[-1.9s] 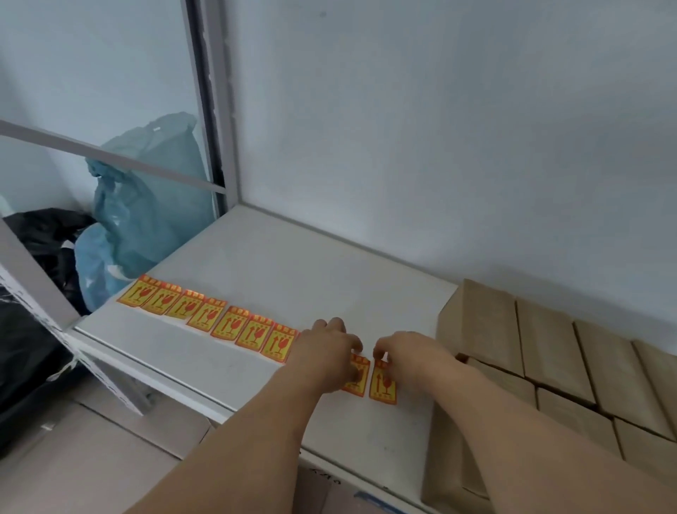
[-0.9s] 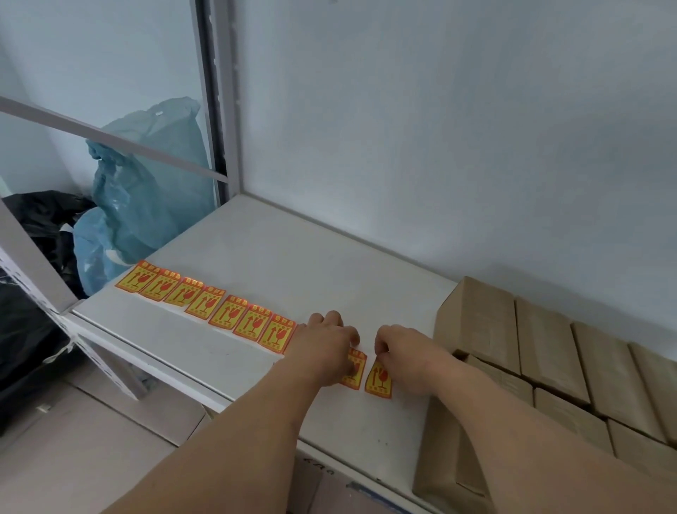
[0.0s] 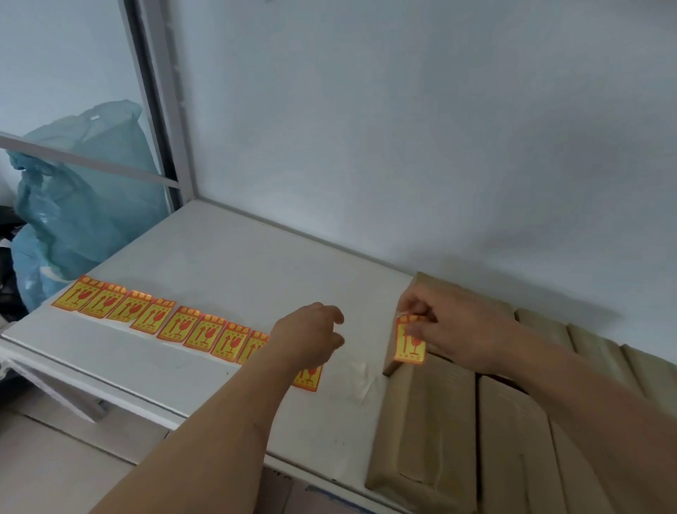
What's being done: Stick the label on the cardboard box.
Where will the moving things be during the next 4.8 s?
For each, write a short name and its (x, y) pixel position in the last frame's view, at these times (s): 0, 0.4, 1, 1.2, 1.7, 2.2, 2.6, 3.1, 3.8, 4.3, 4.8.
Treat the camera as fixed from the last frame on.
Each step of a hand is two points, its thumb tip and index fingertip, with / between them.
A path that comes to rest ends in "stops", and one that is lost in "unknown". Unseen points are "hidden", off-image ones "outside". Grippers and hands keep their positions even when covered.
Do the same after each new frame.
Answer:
yellow and red fragile label: (410, 339) (461, 305) (445, 294) (443, 293) stops
left hand: (343, 331)/(342, 312) (431, 307)/(408, 298) (433, 320)/(414, 301) (433, 319)/(413, 300) (433, 318)/(413, 299) (433, 318)/(413, 299) (432, 318)/(413, 298) (432, 319)/(413, 299) (430, 319)/(411, 303) (390, 317)/(382, 299) (311, 337)/(315, 317)
right hand: (404, 322)/(396, 313) (456, 289)/(454, 280) (441, 281)/(446, 275) (439, 280)/(443, 273) (435, 283)/(438, 277) (433, 284)/(437, 276) (445, 293)/(437, 281) (428, 298)/(432, 278) (440, 303)/(444, 282) (437, 295)/(428, 282) (340, 336)/(335, 328)

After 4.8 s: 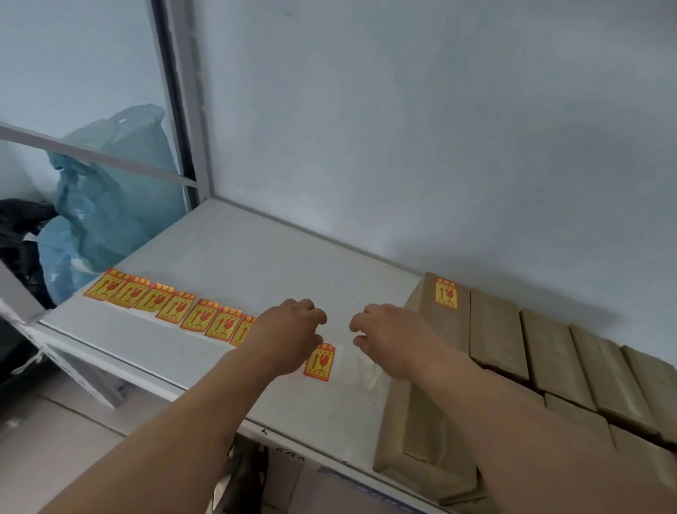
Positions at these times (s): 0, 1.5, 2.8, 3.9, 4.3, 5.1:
yellow and red fragile label: (319, 361) (317, 358) (524, 316) (507, 311) (504, 311) (500, 312)
left hand: (325, 329)/(328, 311) (301, 356)/(313, 334) (504, 333)/(497, 327) (514, 350)/(507, 340) stops
right hand: (352, 329)/(347, 322) (329, 342)/(334, 345) (519, 303)/(515, 304) (498, 303)/(500, 297) (498, 302)/(503, 297) (497, 314)/(497, 298)

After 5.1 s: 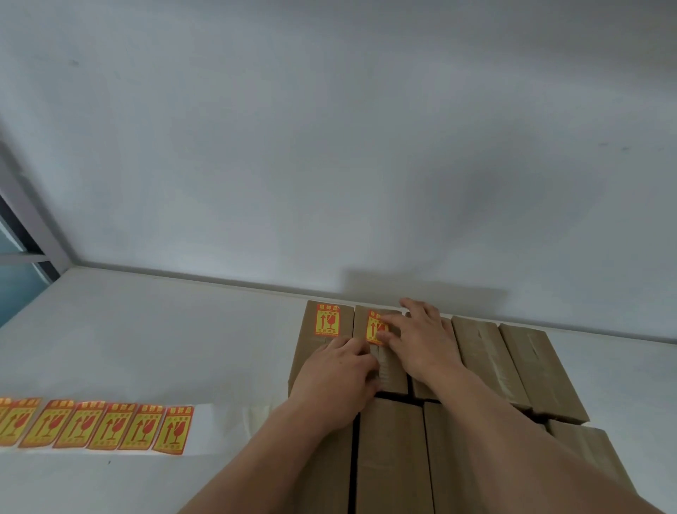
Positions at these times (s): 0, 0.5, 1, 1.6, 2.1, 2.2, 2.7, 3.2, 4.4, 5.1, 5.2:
yellow and red fragile label: (173, 429) (173, 429) (173, 429) (173, 429) (173, 429) (173, 429) (173, 429) (170, 431) (172, 428) (273, 394) (307, 385)
left hand: (385, 371)/(383, 359) (384, 372)/(384, 358) (382, 373)/(381, 359) (367, 371)/(364, 363) (199, 397)/(193, 392) (175, 405)/(171, 397) (150, 437)/(158, 399) (152, 440)/(161, 399) (151, 441)/(161, 400) (243, 373)/(244, 347) (277, 360)/(277, 337)
right hand: (378, 329)/(380, 310) (366, 335)/(367, 309) (374, 337)/(386, 308) (372, 332)/(371, 312) (258, 352)/(257, 345) (230, 362)/(232, 356) (187, 415)/(197, 401) (191, 408)/(194, 400) (191, 409)/(190, 412) (281, 369)/(284, 376) (313, 362)/(315, 372)

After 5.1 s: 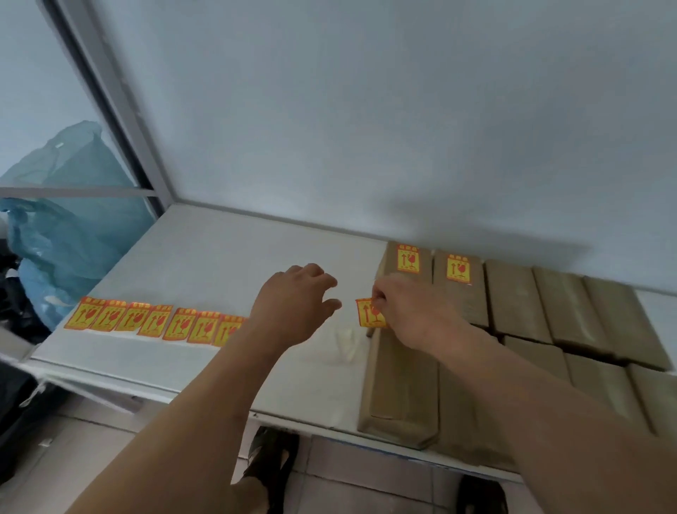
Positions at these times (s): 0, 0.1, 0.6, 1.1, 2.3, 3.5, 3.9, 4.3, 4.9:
yellow and red fragile label: (371, 313) (403, 307) (517, 288) (518, 275) (511, 273) (509, 274) stops
left hand: (341, 296)/(337, 276) (371, 287)/(367, 269) (483, 297)/(478, 281) (518, 318)/(512, 300) (517, 321)/(513, 304) (515, 322)/(509, 305) (513, 322)/(506, 306) (515, 322)/(507, 307) (384, 291)/(372, 292)
right hand: (375, 294)/(377, 301) (404, 290)/(405, 299) (523, 278)/(522, 280) (522, 266)/(521, 265) (512, 270)/(517, 266) (498, 280)/(495, 259) (502, 281)/(502, 258) (509, 286)/(511, 264) (442, 282)/(441, 283)

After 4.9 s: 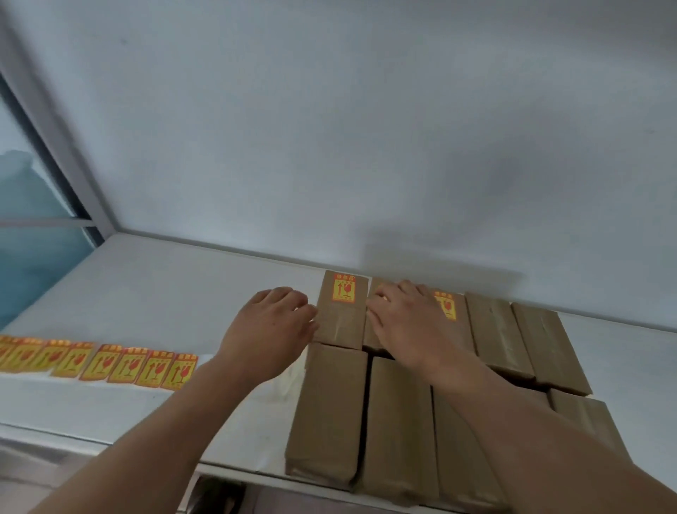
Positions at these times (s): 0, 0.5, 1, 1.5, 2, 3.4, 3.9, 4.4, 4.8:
yellow and red fragile label: (180, 372) (180, 372) (180, 372) (179, 374) (197, 366) (504, 312) (494, 314) stops
left hand: (312, 322)/(305, 323) (189, 345)/(185, 338) (158, 372)/(170, 344) (159, 376)/(174, 347) (159, 378)/(175, 348) (516, 371)/(506, 335) (521, 370)/(502, 347) (515, 373)/(499, 347) (514, 375)/(499, 349)
right hand: (373, 312)/(375, 312) (233, 323)/(239, 322) (187, 362)/(200, 357) (198, 357)/(197, 354) (217, 348)/(214, 352) (514, 297)/(508, 302) (496, 303)/(498, 300) (490, 306)/(498, 300) (494, 318)/(493, 301)

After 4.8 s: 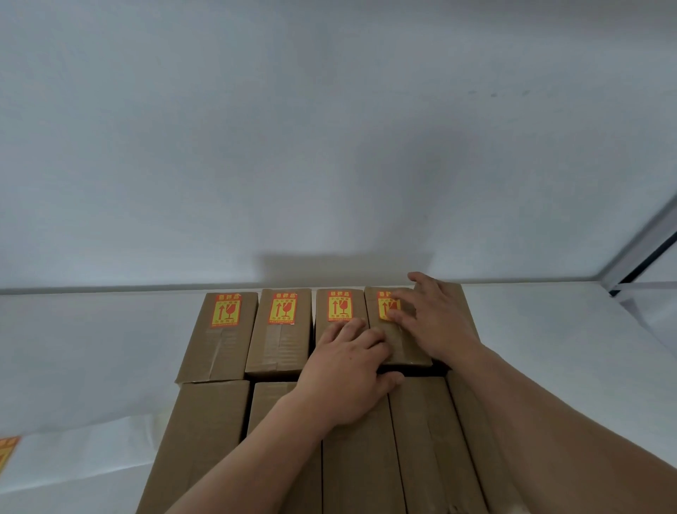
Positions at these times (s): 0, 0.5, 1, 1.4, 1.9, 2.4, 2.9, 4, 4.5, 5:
left hand: (403, 368)/(394, 341) (399, 370)/(394, 340) (398, 372)/(390, 340) (396, 373)/(388, 342) (227, 360)/(222, 369) outside outside outside outside outside
right hand: (389, 308)/(389, 290) (381, 308)/(384, 287) (382, 314)/(386, 289) (386, 317)/(392, 293) (312, 321)/(313, 317) (110, 358)/(125, 356) outside/(16, 420) (6, 456)/(9, 436) outside outside

